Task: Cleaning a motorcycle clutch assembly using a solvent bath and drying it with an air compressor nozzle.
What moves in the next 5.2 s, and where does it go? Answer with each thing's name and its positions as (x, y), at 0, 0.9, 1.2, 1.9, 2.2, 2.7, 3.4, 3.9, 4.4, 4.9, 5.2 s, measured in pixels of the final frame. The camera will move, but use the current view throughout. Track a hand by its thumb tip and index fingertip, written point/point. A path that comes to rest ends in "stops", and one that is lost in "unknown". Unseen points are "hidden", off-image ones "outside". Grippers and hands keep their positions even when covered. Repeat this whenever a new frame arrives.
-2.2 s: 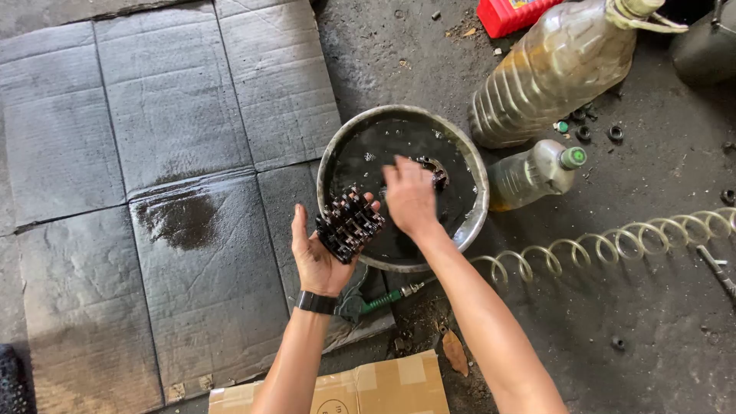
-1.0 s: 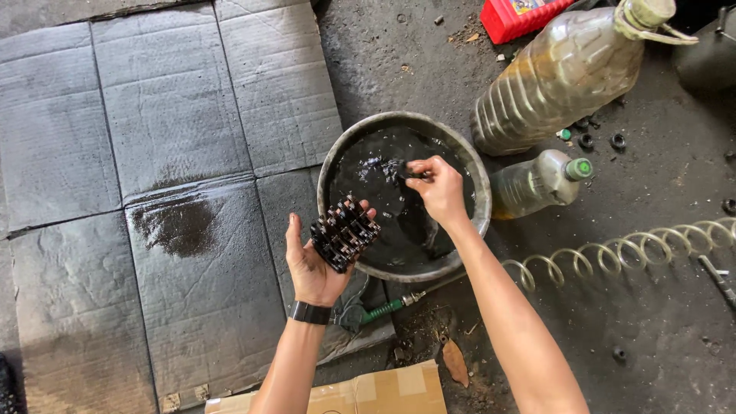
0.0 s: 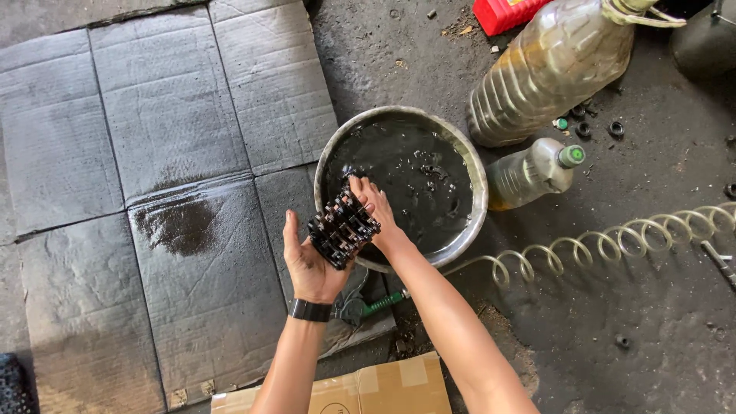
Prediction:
stack of metal clutch shoes: (343, 229) (335, 225) (339, 224) (347, 225) (349, 219) (346, 218) (351, 219) (352, 220) (355, 220) (357, 220) (369, 216)
curved metal clutch shoe: hidden hidden hidden hidden hidden hidden hidden (377, 148) (422, 164) (433, 170) (427, 173)
curved metal clutch shoe: hidden (385, 196) (412, 188) (419, 203) hidden hidden hidden hidden hidden hidden hidden
left hand: (287, 212)/(349, 196) (275, 208)/(339, 191) (279, 207)/(343, 191) (291, 207)/(353, 191) (293, 201)/(355, 187) (293, 199)/(351, 186) (297, 201)/(353, 189) (299, 201)/(357, 189) (301, 199)/(361, 188) (304, 202)/(363, 192) (314, 191)/(378, 183)
right hand: (344, 200)/(349, 184) (388, 193)/(386, 185) (419, 180)/(413, 171) (422, 209)/(426, 199) (401, 167)/(410, 163) (387, 151)/(385, 137) (385, 156)/(373, 140) (381, 148)/(377, 132) (417, 155)/(419, 144) (442, 166)/(444, 149) (432, 167)/(420, 150)

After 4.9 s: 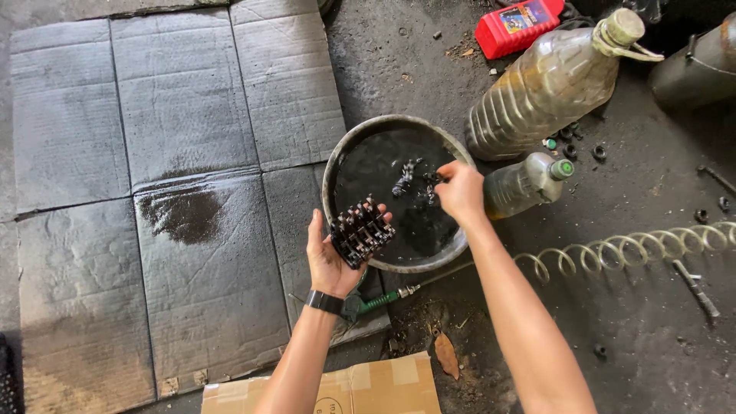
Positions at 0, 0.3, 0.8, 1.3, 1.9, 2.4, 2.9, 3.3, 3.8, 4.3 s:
stack of metal clutch shoes: (361, 231) (374, 227) (378, 222) (380, 222) (376, 215) (399, 218) (388, 213) (396, 215) (408, 183) (417, 182)
curved metal clutch shoe: (431, 187) (429, 190) (408, 194) (406, 204) hidden hidden hidden hidden hidden hidden
left hand: (312, 211)/(368, 205) (323, 201)/(383, 196) (320, 203)/(371, 192) (326, 202)/(380, 200) (304, 200)/(378, 189) (405, 195)/(407, 197) (387, 184)/(385, 183) (393, 192)/(374, 182) (421, 217)/(390, 148) (428, 225)/(403, 145)
right hand: (440, 184)/(442, 168) (433, 184)/(423, 168) (407, 192)/(410, 183) (410, 206)/(412, 194) (358, 249)/(399, 180) (407, 211)/(396, 192) (411, 208)/(417, 179) (397, 219)/(401, 190) (417, 238)/(413, 223) (406, 239)/(415, 222)

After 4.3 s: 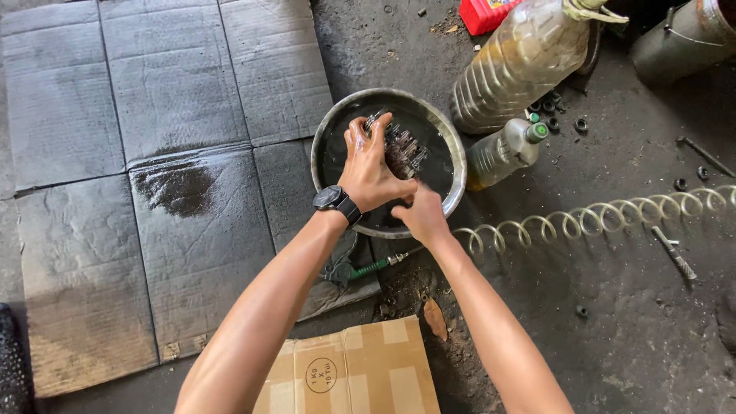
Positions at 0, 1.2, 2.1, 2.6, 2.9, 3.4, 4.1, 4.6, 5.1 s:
stack of metal clutch shoes: (399, 147) (400, 152) (220, 164) (216, 161) (222, 160) (231, 161) (251, 168) (244, 163) (226, 152)
green air blow gun with coiled hose: (342, 274) (343, 289) (288, 223) (292, 210) (280, 214) (291, 211) (277, 200) (297, 214) (301, 234)
left hand: (411, 189)/(385, 112) (411, 184)/(387, 119) (252, 184)/(198, 139) (252, 183)/(202, 138) (258, 184)/(209, 139) (262, 186)/(218, 138) (285, 191)/(223, 138) (265, 183)/(214, 139) (249, 156)/(202, 155)
right hand: (395, 209)/(402, 192) (351, 297)/(361, 283) (291, 233)/(309, 240) (292, 220)/(308, 231) (289, 214)/(304, 232) (298, 214)/(305, 232) (284, 197)/(287, 211) (301, 218)/(309, 230) (305, 241)/(328, 239)

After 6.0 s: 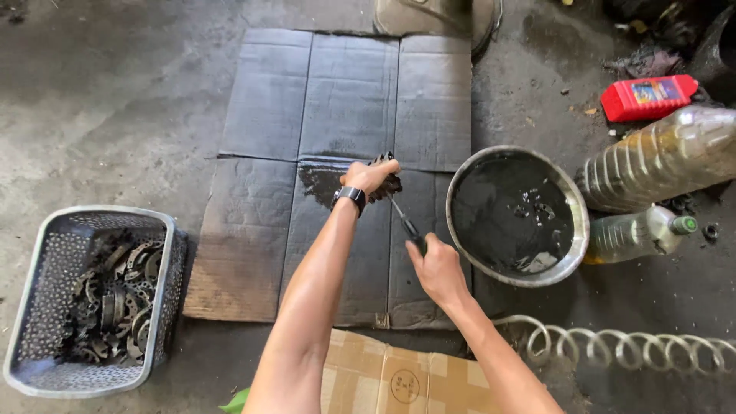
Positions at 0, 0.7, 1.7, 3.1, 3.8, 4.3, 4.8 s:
stack of metal clutch shoes: (383, 177) (368, 175) (351, 170) (350, 185) stops
green air blow gun with coiled hose: (415, 236) (425, 243) (423, 243) (421, 234) (422, 243) (409, 242) (408, 213)
left hand: (397, 167)/(383, 178) (378, 153)/(374, 167) (367, 177)/(344, 166) (360, 166)/(357, 175) (349, 160)/(351, 170) (346, 155)/(350, 168) (346, 166)/(348, 174)
right hand: (405, 249)/(424, 256) (421, 253)/(441, 250) (419, 250)/(436, 257) (411, 245)/(429, 253) (414, 252)/(431, 255) (404, 253)/(426, 258) (402, 224)/(420, 233)

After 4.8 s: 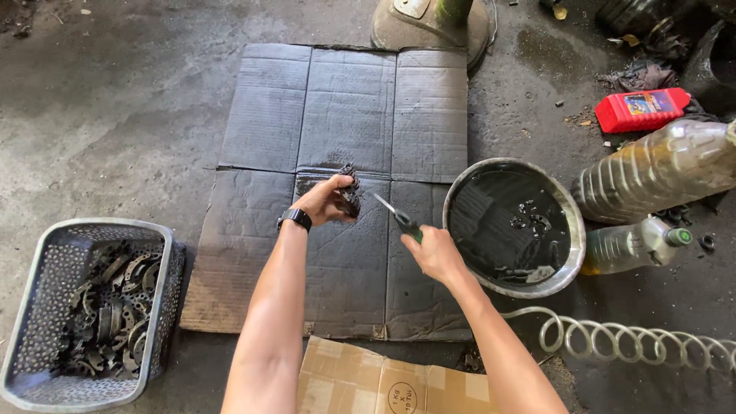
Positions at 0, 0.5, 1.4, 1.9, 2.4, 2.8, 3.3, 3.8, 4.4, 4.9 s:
stack of metal clutch shoes: (347, 194) (345, 182) (449, 204) (493, 218) (502, 226) (502, 227) (496, 224) (496, 220) (504, 227) (515, 233)
green air blow gun with coiled hose: (408, 227) (407, 251) (485, 299) stops
small plastic squirt bottle with green cap: (629, 247) (629, 247) (629, 247) (617, 249) (671, 276) (678, 280) (690, 284) (688, 298) (684, 277) (684, 269)
left hand: (347, 179)/(350, 187) (342, 158)/(349, 174) (455, 231)/(441, 169) (498, 246)/(485, 183) (503, 255)/(495, 191) (504, 256)/(495, 192) (502, 251)/(488, 190) (500, 245)/(483, 188) (507, 255)/(497, 192) (517, 261)/(508, 196)
right hand: (402, 236)/(420, 245) (400, 262)/(419, 270) (592, 271)/(639, 269) (604, 254)/(623, 219) (641, 273)/(634, 238) (651, 269)/(644, 244) (661, 277)/(652, 254) (656, 286)/(650, 267) (655, 274)/(646, 249) (646, 261)/(643, 240)

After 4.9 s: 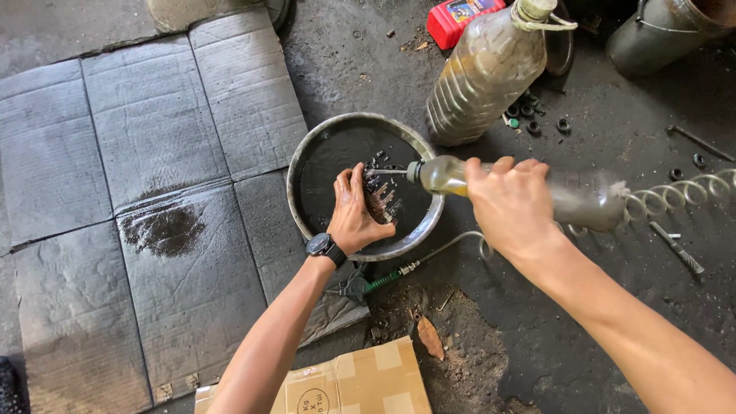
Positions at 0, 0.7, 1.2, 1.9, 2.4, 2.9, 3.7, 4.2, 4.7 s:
stack of metal clutch shoes: (379, 198) (359, 189) (375, 206) (354, 196) (353, 201) (356, 187) (384, 139) (375, 139) (367, 155)
small plastic squirt bottle with green cap: (520, 190) (520, 211) (517, 211) (529, 220) (520, 234) (519, 241) (492, 171) (478, 169) (478, 169)
left hand: (391, 225)/(358, 162) (377, 210)/(338, 160) (387, 235)/(359, 172) (360, 199)/(358, 177) (353, 191)/(356, 181) (346, 161)/(357, 177) (402, 175)/(359, 95) (390, 175)/(348, 89) (381, 189)/(350, 123)
right hand: (490, 190)/(483, 169) (497, 214)/(486, 194) (493, 211)/(486, 192) (495, 219)/(487, 204) (491, 227)/(487, 216) (487, 240)/(478, 217) (476, 179)/(486, 167) (392, 294)/(393, 290) (386, 289)/(373, 277)

